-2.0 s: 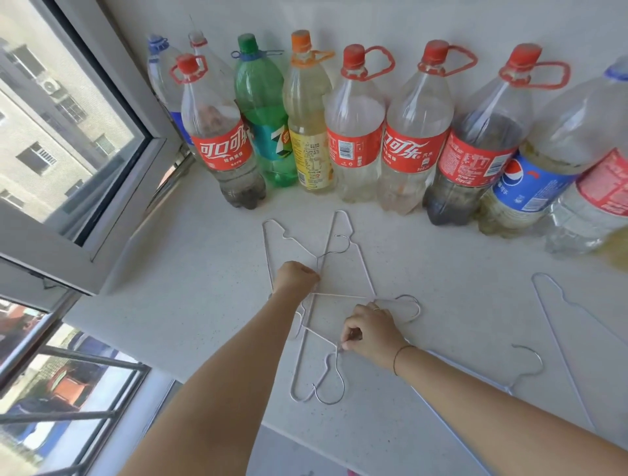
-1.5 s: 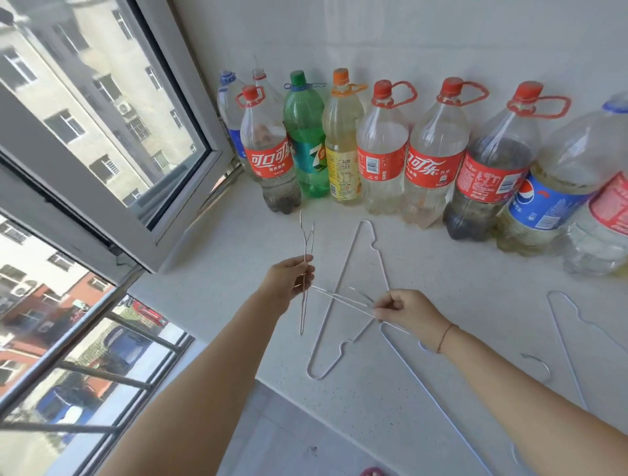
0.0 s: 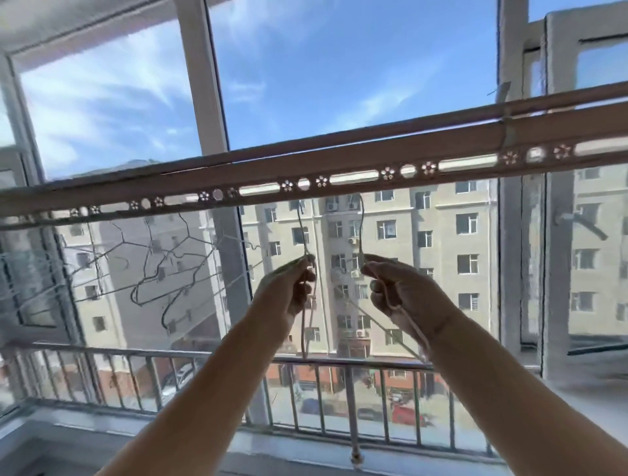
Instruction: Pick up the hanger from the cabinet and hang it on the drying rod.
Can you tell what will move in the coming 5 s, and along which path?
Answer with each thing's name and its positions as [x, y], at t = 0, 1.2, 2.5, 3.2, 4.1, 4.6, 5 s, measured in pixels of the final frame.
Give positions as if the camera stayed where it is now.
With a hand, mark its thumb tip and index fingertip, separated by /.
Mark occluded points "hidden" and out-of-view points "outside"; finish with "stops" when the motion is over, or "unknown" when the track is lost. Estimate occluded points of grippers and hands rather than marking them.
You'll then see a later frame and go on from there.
small pink wire hanger: [306, 299] [241, 261] hidden hidden hidden hidden hidden
small pink wire hanger: [383, 299] [288, 263] hidden hidden hidden hidden hidden
left hand: [309, 264]/[318, 262] [264, 246]/[272, 248] outside unknown
right hand: [365, 271]/[358, 259] [314, 244]/[309, 243] outside unknown

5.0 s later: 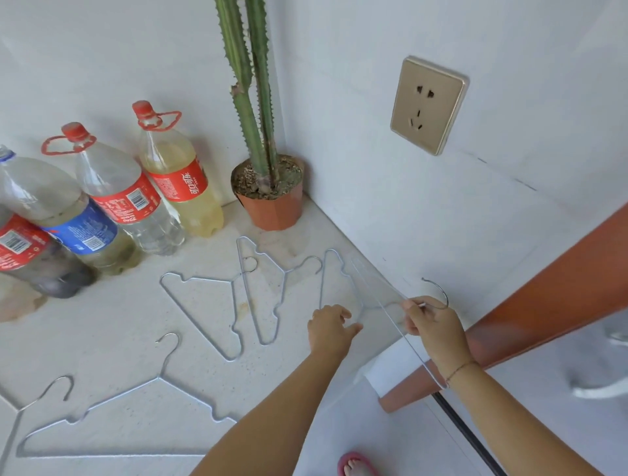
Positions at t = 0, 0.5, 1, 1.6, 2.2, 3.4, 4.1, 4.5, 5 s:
small lavender wire hanger: [400, 316] [413, 306] [384, 246] [239, 335] outside hidden hidden hidden hidden
small blue wire hanger: [341, 294] [338, 295] [277, 303] [223, 325] outside hidden hidden hidden hidden
left hand: [361, 320]/[349, 314] [355, 320]/[352, 322] [284, 297]/[292, 298] [183, 308]/[185, 295] outside unknown
right hand: [407, 301]/[403, 313] [422, 293]/[416, 299] [388, 233]/[382, 245] [218, 305]/[213, 308] outside unknown

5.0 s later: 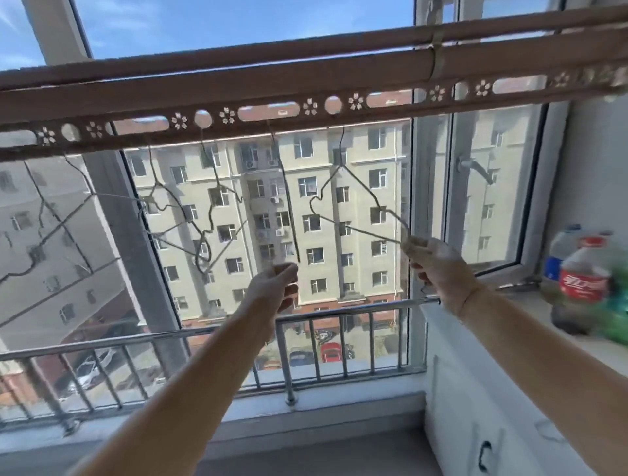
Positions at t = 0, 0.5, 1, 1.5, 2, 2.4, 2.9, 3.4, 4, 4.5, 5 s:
small lavender wire hanger: [355, 206] [342, 203] stops
large pink wire hanger: outside outside outside outside outside [625, 415] [611, 394] outside outside [569, 404] [481, 286]
large lavender wire hanger: outside outside outside outside outside outside outside outside outside [589, 401] [514, 286]
left hand: [295, 268]/[299, 267] [469, 417]/[453, 382] outside/[621, 473] outside outside/[620, 457] [618, 450]/[608, 440] [605, 405]/[606, 410] [619, 397]/[608, 396] outside/[609, 362] [589, 379]/[589, 379] [498, 240]/[503, 238]
right hand: [401, 243]/[401, 243] [510, 377]/[526, 353] outside outside outside outside outside outside outside [568, 330]/[557, 331] [498, 209]/[489, 213]

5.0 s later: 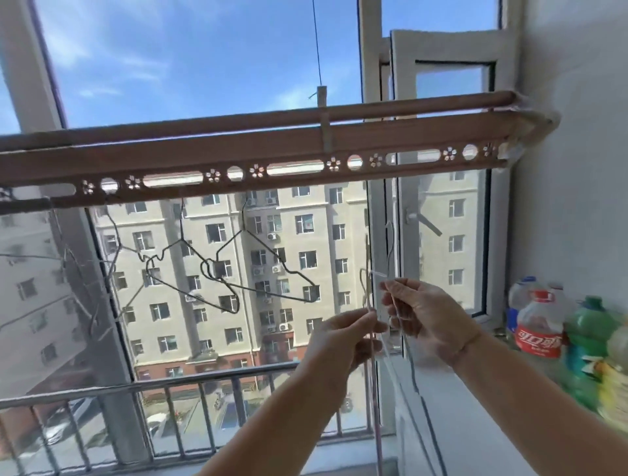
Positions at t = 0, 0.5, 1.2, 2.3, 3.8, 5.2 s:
large pink wire hanger: [374, 363] [337, 281] [325, 287] [318, 273] stops
large lavender wire hanger: [407, 363] [389, 278] [378, 281] [377, 272] stops
left hand: [377, 317]/[382, 315] [333, 222]/[338, 220] [316, 235]/[321, 234] outside/[400, 425] unknown
right hand: [385, 283]/[378, 286] [366, 210]/[360, 217] [357, 219]/[351, 228] [463, 457]/[484, 423] unknown

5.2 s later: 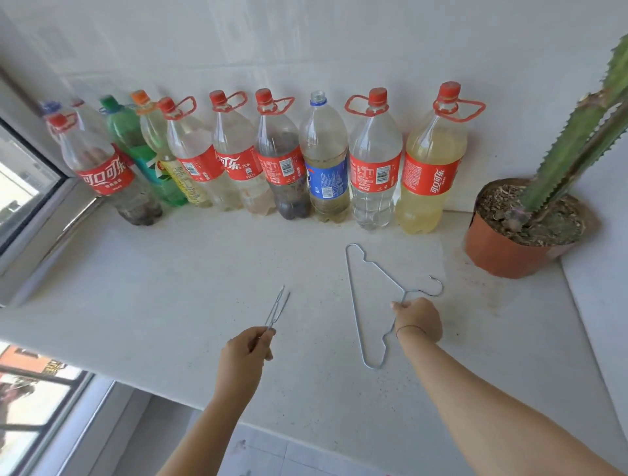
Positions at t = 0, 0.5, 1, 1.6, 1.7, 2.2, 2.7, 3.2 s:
small lavender wire hanger: [275, 316] [272, 338] [176, 340] outside outside hidden hidden outside
small light blue wire hanger: [375, 302] [356, 303] [296, 296] outside outside outside outside outside
left hand: [269, 329]/[277, 336] [256, 333]/[268, 334] [154, 306]/[166, 288] outside unknown
right hand: [396, 302]/[400, 311] [374, 291]/[377, 289] [275, 279]/[264, 275] outside outside unknown

